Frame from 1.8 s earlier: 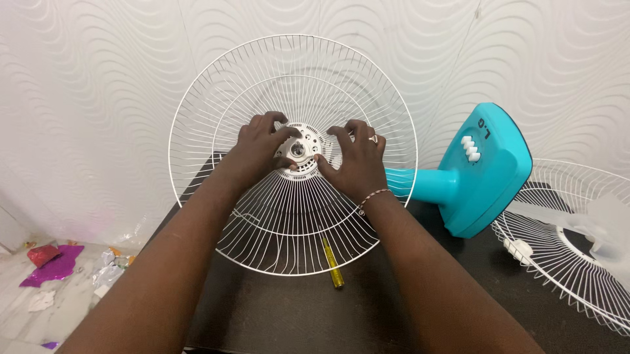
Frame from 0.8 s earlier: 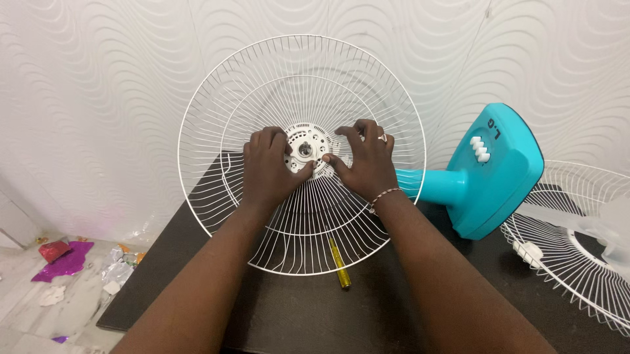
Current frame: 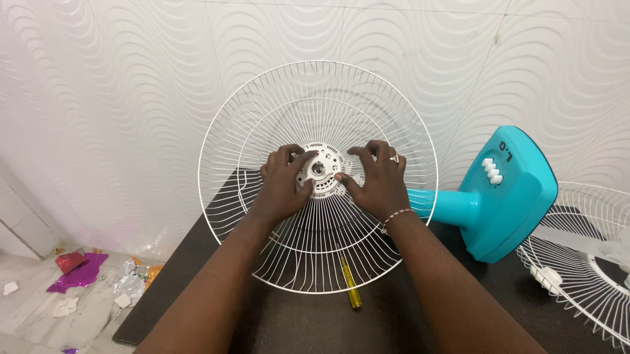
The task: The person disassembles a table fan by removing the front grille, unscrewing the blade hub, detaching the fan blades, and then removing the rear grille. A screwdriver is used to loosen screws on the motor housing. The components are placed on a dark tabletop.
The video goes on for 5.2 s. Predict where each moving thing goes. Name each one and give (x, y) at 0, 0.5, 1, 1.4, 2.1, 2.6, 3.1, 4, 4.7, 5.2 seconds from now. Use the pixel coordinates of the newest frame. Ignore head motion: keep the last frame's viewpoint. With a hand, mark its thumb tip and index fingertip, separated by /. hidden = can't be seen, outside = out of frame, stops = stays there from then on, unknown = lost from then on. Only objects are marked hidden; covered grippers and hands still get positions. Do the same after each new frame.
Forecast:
left hand: (313, 185)/(314, 154) (325, 191)/(304, 162) (324, 185)/(301, 169) (325, 185)/(315, 155) (329, 166)/(303, 168) (316, 188)/(301, 177) (316, 190)/(313, 156) (321, 186)/(302, 175) (316, 189)/(309, 156) (324, 187)/(301, 168)

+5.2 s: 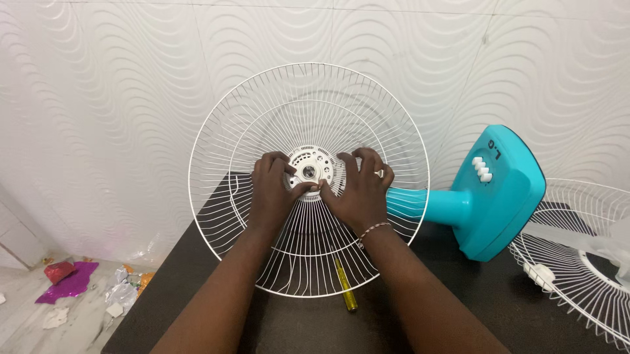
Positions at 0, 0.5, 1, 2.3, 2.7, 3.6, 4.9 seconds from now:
left hand: (316, 189)/(293, 171) (299, 172)/(294, 185) (304, 176)/(301, 158) (299, 173)/(293, 174) (296, 169)/(292, 173) (307, 172)/(299, 165) (302, 170)/(297, 155)
right hand: (325, 185)/(342, 155) (324, 181)/(328, 165) (323, 179)/(328, 163) (324, 180)/(325, 165) (323, 184)/(328, 180) (309, 192)/(330, 170) (309, 189)/(332, 166)

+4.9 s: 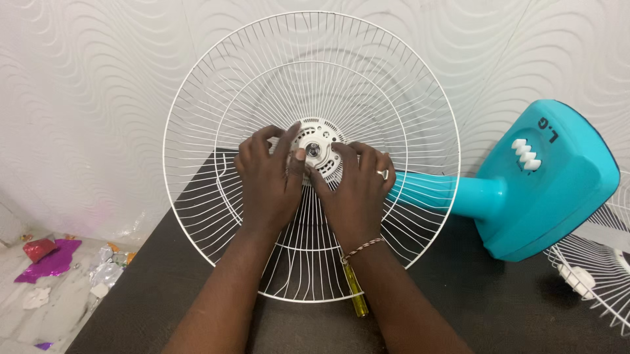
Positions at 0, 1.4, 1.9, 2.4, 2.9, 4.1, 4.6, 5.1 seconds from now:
left hand: (301, 151)/(296, 131) (299, 149)/(300, 145) (284, 142)/(295, 165) (294, 144)/(293, 150) (297, 147)/(294, 151) (303, 149)/(300, 171) (309, 149)/(297, 138) (302, 142)/(293, 157)
right hand: (308, 174)/(338, 147) (316, 169)/(331, 144) (329, 169)/(338, 157) (313, 177)/(333, 146) (330, 160)/(337, 149) (329, 160)/(339, 154) (308, 175)/(332, 145) (325, 163)/(338, 144)

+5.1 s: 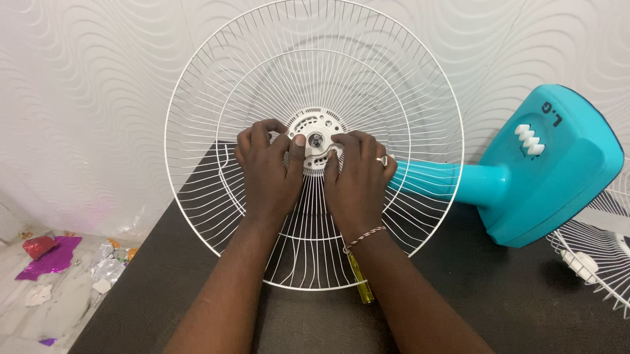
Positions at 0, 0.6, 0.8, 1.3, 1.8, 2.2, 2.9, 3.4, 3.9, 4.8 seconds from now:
left hand: (303, 136)/(294, 152) (305, 142)/(295, 121) (310, 146)/(303, 123) (296, 136)/(291, 149) (289, 135)/(298, 157) (293, 139)/(303, 166) (287, 136)/(296, 157) (294, 140)/(306, 168) (292, 138)/(290, 146) (292, 136)/(302, 167)
right hand: (326, 157)/(339, 137) (326, 162)/(344, 125) (328, 162)/(343, 127) (312, 166)/(338, 127) (332, 157)/(341, 135) (321, 162)/(330, 127) (325, 159)/(335, 140) (325, 156)/(345, 120) (325, 157)/(337, 130) (313, 167)/(318, 132)

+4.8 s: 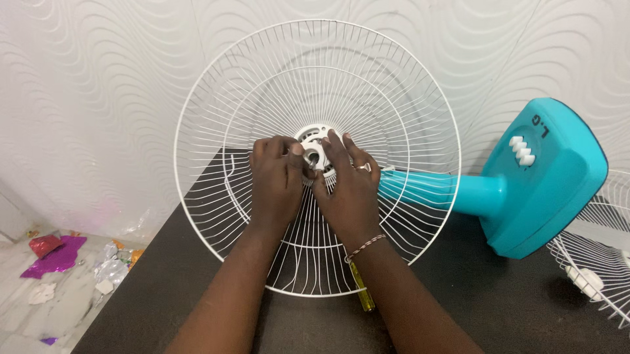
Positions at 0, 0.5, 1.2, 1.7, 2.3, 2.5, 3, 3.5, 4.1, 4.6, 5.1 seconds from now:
white plastic grille lock nut: (313, 155) (311, 155) (314, 161) (313, 160) (314, 162) (316, 161) (456, 166) (587, 246) (590, 254) (592, 261) (592, 261)
left hand: (299, 145)/(308, 176) (299, 145)/(305, 161) (302, 149)/(307, 152) (296, 156)/(302, 143) (300, 158)/(305, 152) (301, 158)/(304, 152) (308, 153)/(304, 152) (306, 153)/(305, 153) (307, 156)/(306, 154) (232, 145)/(218, 135) (143, 187)/(174, 180)
right hand: (319, 175)/(324, 142) (306, 183)/(314, 143) (308, 178)/(316, 145) (307, 183)/(313, 154) (306, 187)/(314, 158) (307, 182)/(315, 158) (451, 189)/(500, 165) (590, 245)/(623, 255) (595, 253)/(606, 257) (437, 225)/(467, 206) (418, 230)/(432, 204)

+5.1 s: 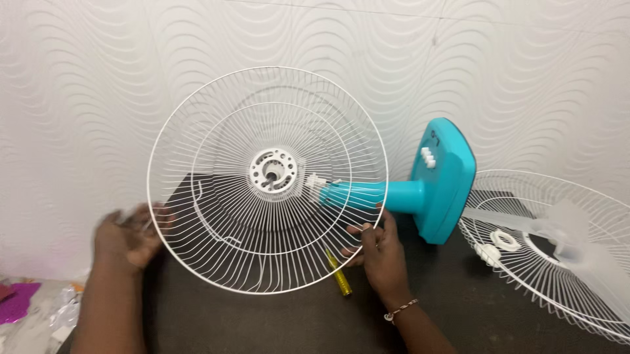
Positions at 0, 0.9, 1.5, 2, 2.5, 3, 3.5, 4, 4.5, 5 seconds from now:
white wire rear fan grille: (273, 171) (279, 171) (287, 168) (287, 174) (287, 163) (322, 157) (491, 99) (552, 151) (569, 189) (565, 222)
left hand: (119, 213)/(149, 205) (211, 169)/(237, 167) (250, 180)/(262, 175) (258, 195)/(263, 187) (266, 201)/(265, 188) (271, 193)/(263, 175) (276, 196)/(258, 169) (276, 199)/(258, 171) (278, 209)/(256, 173) (278, 212)/(256, 174)
right hand: (365, 224)/(377, 203) (376, 224)/(380, 205) (378, 225)/(386, 206) (380, 224)/(386, 206) (383, 217)/(390, 193) (444, 223)/(454, 195) (598, 252)/(620, 225) (606, 278)/(617, 275) (606, 281)/outside (592, 279)/(625, 324)

